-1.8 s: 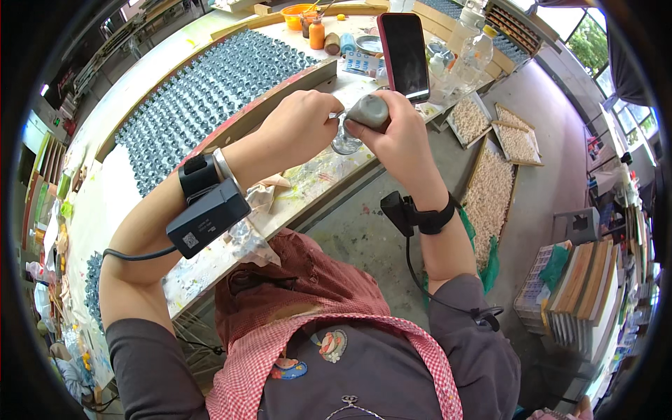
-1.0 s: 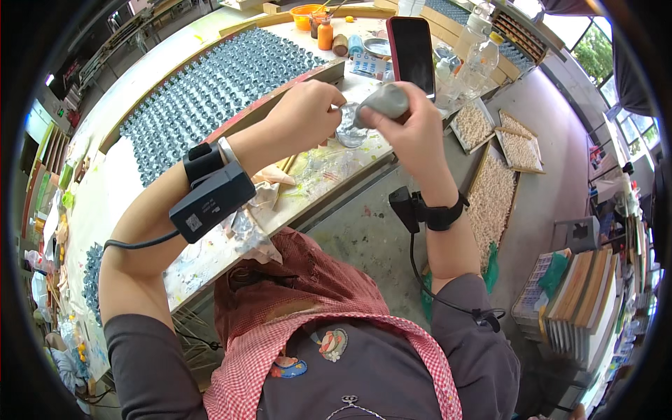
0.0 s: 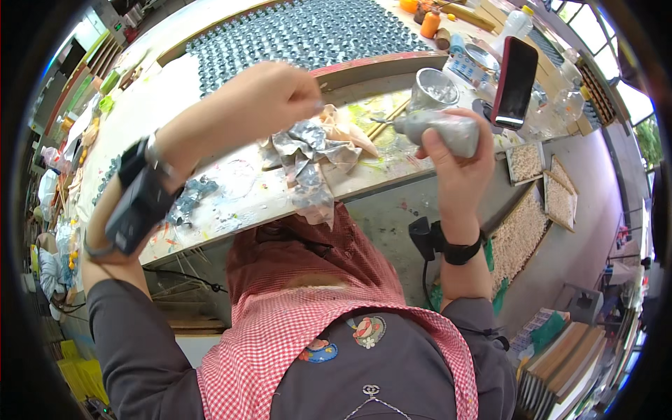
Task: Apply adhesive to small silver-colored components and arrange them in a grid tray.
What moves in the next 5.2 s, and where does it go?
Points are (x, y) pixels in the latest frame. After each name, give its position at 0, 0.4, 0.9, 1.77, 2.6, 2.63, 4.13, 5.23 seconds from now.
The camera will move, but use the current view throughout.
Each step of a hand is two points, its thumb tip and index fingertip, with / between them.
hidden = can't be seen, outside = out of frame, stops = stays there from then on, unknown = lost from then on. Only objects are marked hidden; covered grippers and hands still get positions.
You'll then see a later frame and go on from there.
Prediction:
grey squeeze bottle with needle nozzle: (439, 131) (345, 157) (304, 197) (346, 212) (371, 188) (371, 189) (361, 207) (371, 221)
left hand: (312, 110)/(302, 112) (268, 199)/(267, 170) (270, 185)/(279, 151) (262, 162)/(273, 149) (259, 185)/(259, 177) (260, 185)/(260, 177) (278, 188)/(275, 183) (262, 188)/(261, 178)
right hand: (425, 133)/(446, 114) (335, 165)/(349, 135) (321, 201)/(300, 188) (346, 220)/(341, 201) (375, 213)/(382, 154) (375, 214)/(382, 154) (352, 236)/(383, 173) (348, 246)/(397, 193)

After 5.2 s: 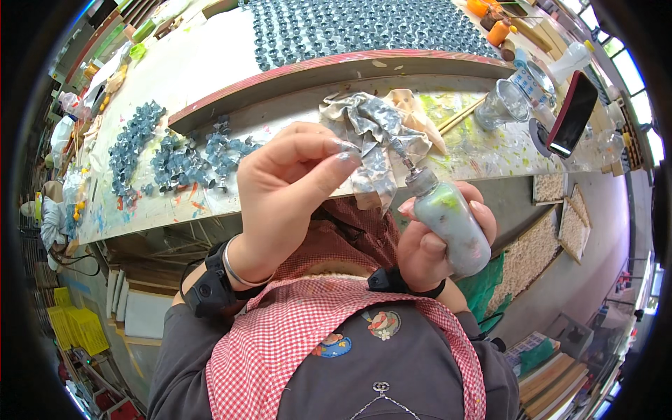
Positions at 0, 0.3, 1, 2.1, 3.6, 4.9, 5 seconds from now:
left hand: (342, 164)/(344, 153) (326, 157)/(337, 152) (359, 164)/(387, 165) (350, 160)/(354, 147) (348, 165)/(362, 145) (345, 173)/(354, 158) (345, 173)/(355, 160)
right hand: (423, 246)/(479, 201) (442, 245)/(486, 190) (443, 256)/(485, 189) (442, 257)/(479, 190) (428, 254)/(475, 197) stops

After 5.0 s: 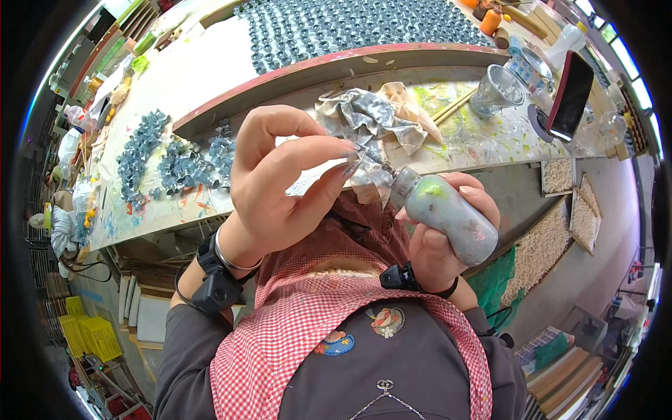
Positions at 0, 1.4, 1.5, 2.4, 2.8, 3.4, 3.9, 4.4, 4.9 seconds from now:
grey squeeze bottle with needle nozzle: (448, 215) (448, 222) (447, 222) (435, 224) (435, 223) (437, 220) stops
left hand: (337, 164)/(342, 149) (342, 182)/(338, 161) (346, 182)/(340, 161) (325, 171)/(337, 163) (327, 173)/(336, 164) (332, 157)/(347, 159) (335, 176)/(343, 170) (341, 176)/(340, 166) (341, 166)/(345, 160)
right hand: (420, 245)/(466, 186) (413, 248)/(466, 195) (411, 248)/(466, 196) (394, 249)/(454, 201) (393, 249)/(454, 202) unknown

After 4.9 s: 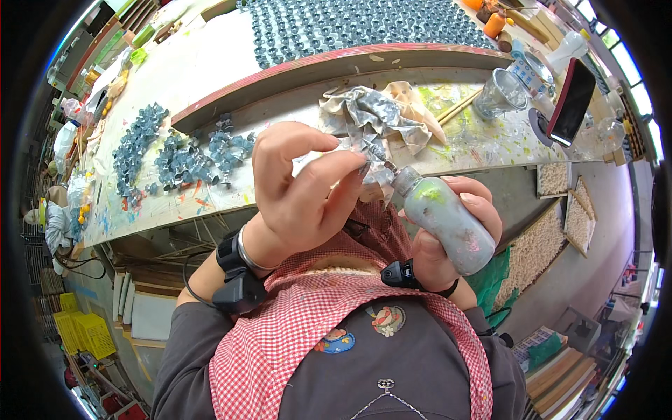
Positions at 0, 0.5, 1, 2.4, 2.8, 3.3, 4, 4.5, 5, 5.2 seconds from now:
grey squeeze bottle with needle nozzle: (447, 220) (441, 220) (446, 225) hidden (452, 224) (448, 230) (453, 238) (452, 243) (455, 242) (457, 238)
left hand: (348, 164)/(354, 158) (342, 171)/(340, 158) (337, 165)/(340, 162) (338, 166)/(339, 160) (340, 169)/(340, 163) (334, 168)/(338, 157) (337, 160)/(344, 154) (340, 157)/(346, 154) (343, 163)/(349, 156) (341, 165)/(347, 158)
right hand: (412, 234)/(468, 197) (405, 250)/(461, 197) (408, 250)/(465, 201) unknown

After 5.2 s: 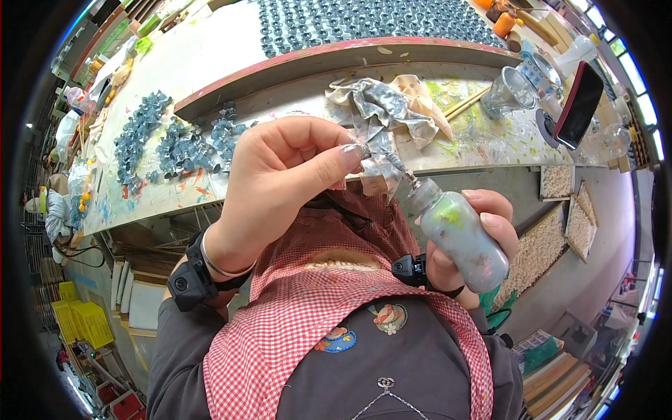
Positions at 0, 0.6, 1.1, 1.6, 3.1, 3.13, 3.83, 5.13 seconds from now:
grey squeeze bottle with needle nozzle: (462, 235) (460, 236) (455, 238) (456, 237) (449, 241) stops
left hand: (345, 156)/(351, 148) (344, 167)/(346, 145) (366, 166)/(338, 129) (368, 166)/(336, 133) (345, 153)/(328, 116) (343, 152)/(326, 115) (376, 179)/(348, 133) (344, 157)/(324, 123)
right hand: (421, 265)/(485, 214) (418, 263)/(484, 213) (416, 265)/(483, 215) (418, 271)/(482, 217) (410, 254)/(474, 221) (409, 254)/(473, 221) (409, 259)/(477, 221) (404, 262)/(470, 221)

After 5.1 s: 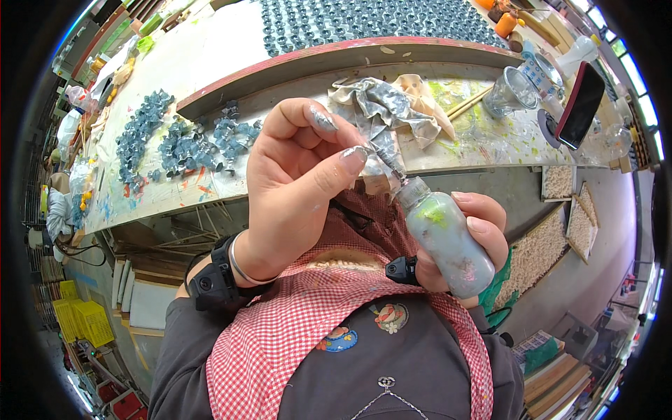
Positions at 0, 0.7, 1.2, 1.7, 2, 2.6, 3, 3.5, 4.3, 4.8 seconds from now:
grey squeeze bottle with needle nozzle: (448, 238) (446, 239) (449, 239) (451, 240) (451, 240) (450, 238) (450, 240) (454, 238) (460, 235) (462, 239)
left hand: (348, 155)/(328, 121) (356, 181)/(328, 151) (353, 194)/(331, 164) (347, 177)/(368, 185) (349, 177)/(383, 178) (350, 171)/(375, 166) (352, 167)/(355, 154) (350, 161)/(348, 146) stops

